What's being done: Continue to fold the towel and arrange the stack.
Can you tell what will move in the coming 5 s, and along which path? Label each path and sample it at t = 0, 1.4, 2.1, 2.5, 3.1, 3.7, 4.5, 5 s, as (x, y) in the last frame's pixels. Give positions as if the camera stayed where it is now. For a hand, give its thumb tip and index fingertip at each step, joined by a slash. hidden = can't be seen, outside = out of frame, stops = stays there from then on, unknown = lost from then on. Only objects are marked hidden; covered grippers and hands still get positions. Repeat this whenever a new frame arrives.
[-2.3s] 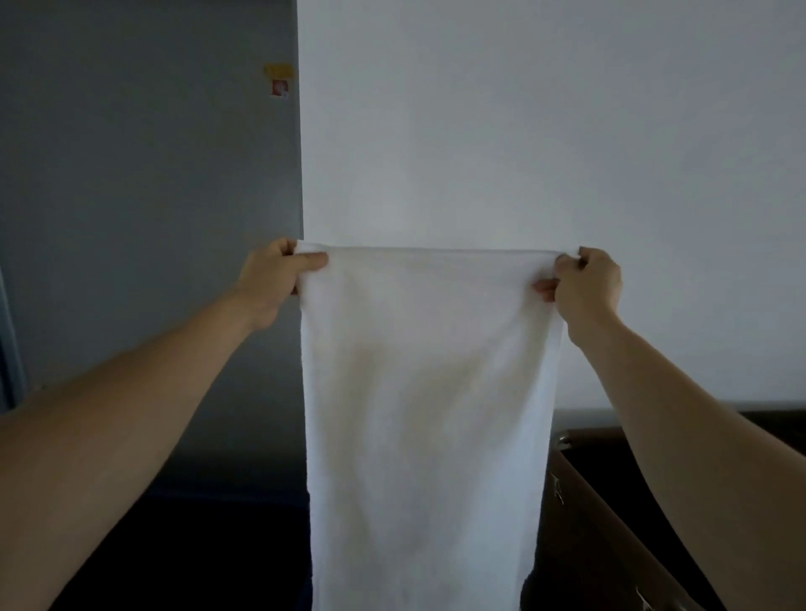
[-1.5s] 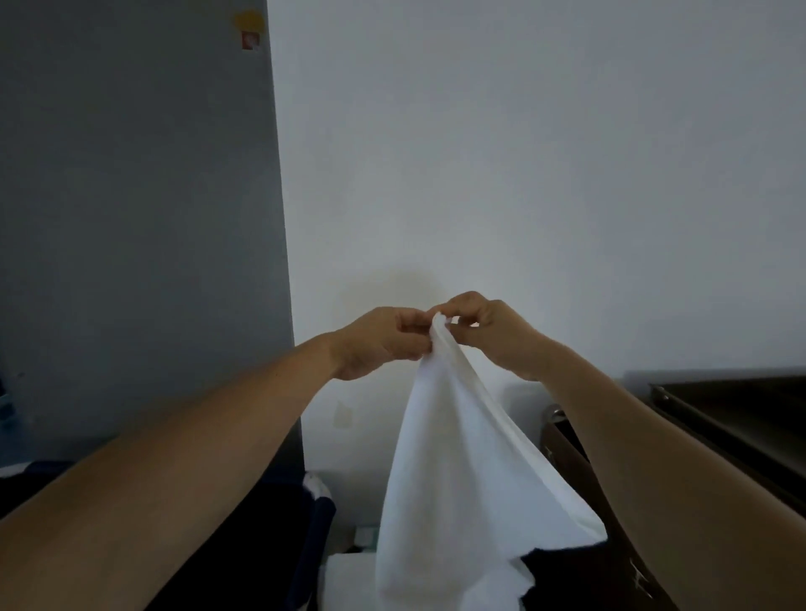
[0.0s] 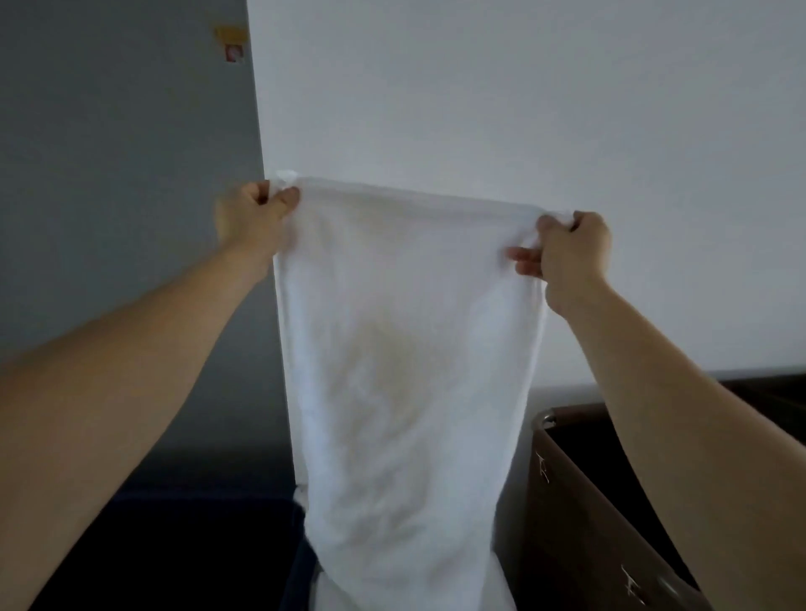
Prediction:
white towel: (405, 384) (399, 403) (404, 443) (402, 423) (417, 360) outside outside outside
left hand: (295, 190)/(287, 194) (282, 238)/(276, 242) (293, 266)/(285, 272) (302, 252)/(297, 256) (263, 202)/(255, 207) outside outside outside
right hand: (545, 228)/(558, 221) (514, 219)/(524, 218) (511, 250)/(526, 252) (511, 248)/(523, 248) (568, 205)/(582, 205) outside outside (495, 596)/(504, 598)

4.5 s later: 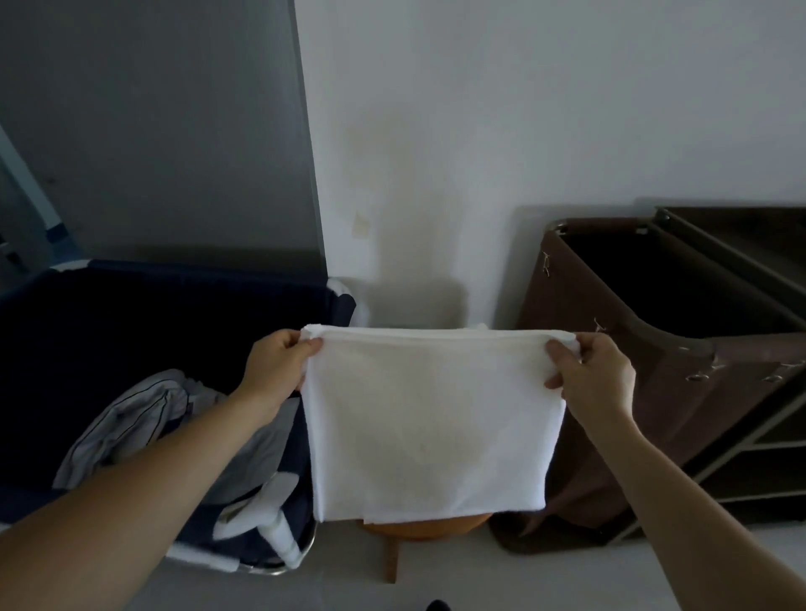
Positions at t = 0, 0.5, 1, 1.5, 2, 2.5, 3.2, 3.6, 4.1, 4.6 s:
white towel: (432, 422) (427, 420) (427, 402) (427, 413) (423, 418) (424, 413) (422, 408) (424, 406) (428, 338) (429, 391)
left hand: (319, 337)/(320, 347) (351, 351)/(352, 360) (355, 335)/(350, 334) (419, 387)/(412, 362) (391, 392)/(380, 369) (357, 441)/(338, 451) (369, 410)/(360, 428) (369, 399)/(357, 405) (366, 305)/(363, 298) (366, 401)/(349, 408)
right hand: (556, 339)/(566, 340) (488, 347)/(495, 349) (480, 330)/(488, 332) (447, 370)/(463, 344) (458, 400)/(471, 380) (487, 441)/(521, 423) (479, 409)/(503, 421) (475, 388)/(487, 390) (482, 301)/(489, 290) (486, 387)/(500, 394)

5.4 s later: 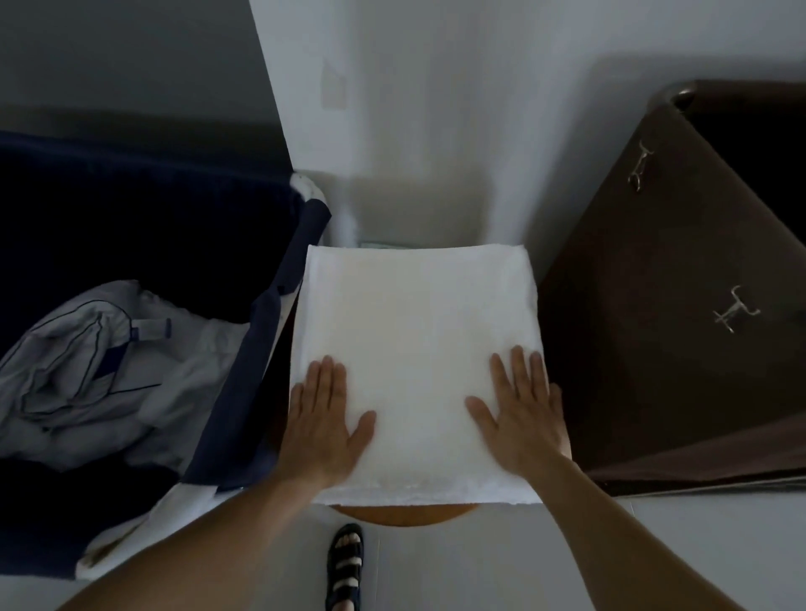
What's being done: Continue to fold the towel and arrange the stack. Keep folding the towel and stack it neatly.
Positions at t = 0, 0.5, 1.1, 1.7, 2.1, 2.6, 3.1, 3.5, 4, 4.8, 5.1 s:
white towel: hidden hidden hidden hidden (191, 406) (191, 406) (191, 406) (211, 416) (114, 331) hidden hidden
left hand: (368, 409)/(335, 361) (385, 314)/(355, 272) (374, 298)/(344, 262) (378, 406)/(352, 358) (243, 343)/(214, 294) (61, 304)/(44, 277) (141, 372)/(143, 363) (152, 390)/(151, 379) (118, 347)/(115, 307) outside unknown
right hand: (474, 395)/(500, 352) (461, 305)/(490, 270) (451, 304)/(478, 273) (442, 408)/(466, 360) (296, 351)/(338, 287) (122, 316)/(155, 272) (198, 371)/(219, 334) (204, 394)/(222, 380) (145, 314)/(155, 303) outside outside

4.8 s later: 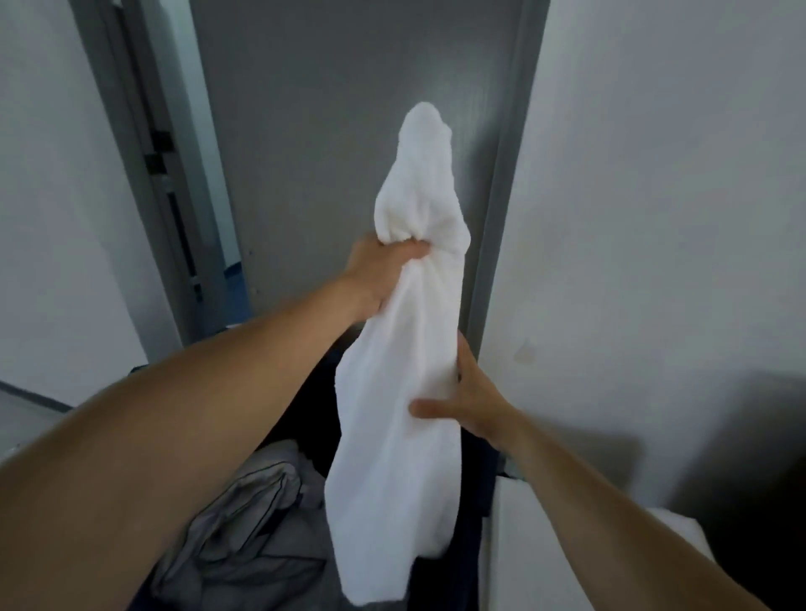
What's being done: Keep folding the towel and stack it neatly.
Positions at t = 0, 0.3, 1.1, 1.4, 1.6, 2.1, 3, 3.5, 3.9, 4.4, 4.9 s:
white towel: (403, 378) (470, 350) (683, 436) (753, 585) outside outside outside outside outside outside outside
left hand: (431, 245)/(419, 237) (474, 185)/(461, 191) (696, 298)/(685, 287) (714, 477)/(700, 442) (747, 495)/(721, 450) (730, 516)/(715, 403) (782, 433)/(757, 417) outside/(801, 409) (799, 420)/outside outside outside/(804, 411)
right hand: (401, 407)/(437, 324) (479, 351)/(495, 330) (668, 456)/(686, 437) (771, 439)/(731, 430) (802, 427)/(727, 419) (771, 419)/(783, 403) (760, 416)/(785, 422) (805, 399)/outside outside outside outside

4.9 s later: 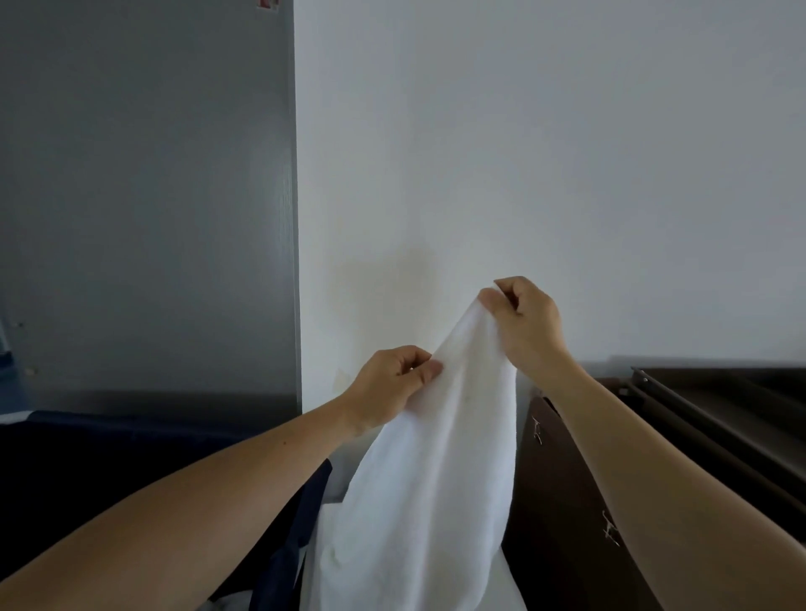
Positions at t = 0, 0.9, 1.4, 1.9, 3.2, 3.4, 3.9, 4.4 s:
white towel: (435, 479) (464, 471) (464, 442) (453, 451) (456, 444) (467, 446) stops
left hand: (436, 360)/(438, 376) (415, 424)/(419, 434) (387, 379)/(387, 393) (387, 362)/(395, 353) (431, 416)/(430, 418) (425, 429)/(417, 436) (434, 446)/(428, 412) (433, 435)/(414, 420)
right hand: (486, 287)/(488, 291) (569, 255)/(566, 272) (608, 245)/(602, 264) (596, 287)/(593, 302) (548, 247)/(540, 266) (544, 256)/(536, 273) (556, 265)/(548, 281) (550, 268)/(542, 286)

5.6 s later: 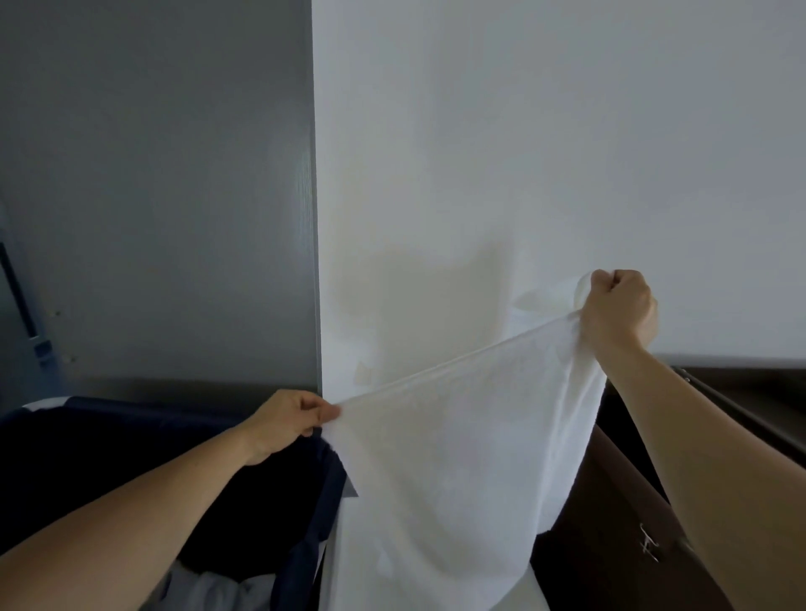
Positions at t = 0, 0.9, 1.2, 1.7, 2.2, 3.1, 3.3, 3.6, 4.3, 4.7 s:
white towel: (479, 447) (459, 524) (471, 524) (477, 528) (479, 518) (475, 420) (460, 424) (443, 419) (436, 431) (430, 430)
left hand: (341, 410)/(339, 419) (325, 408)/(321, 407) (370, 392)/(365, 384) (454, 397)/(460, 392) (469, 360)/(463, 359) (446, 244)/(447, 233) (420, 238)/(422, 226) (389, 238)/(391, 226) (380, 262)/(382, 250) (347, 261)/(348, 250)
right hand: (615, 277)/(604, 292) (572, 362)/(571, 382) (535, 363)/(546, 386) (473, 388)/(484, 413) (454, 390)/(448, 374) (515, 372)/(526, 346) (513, 416)/(506, 408) (503, 448)/(503, 424) (510, 462)/(490, 463) (521, 419)/(512, 430)

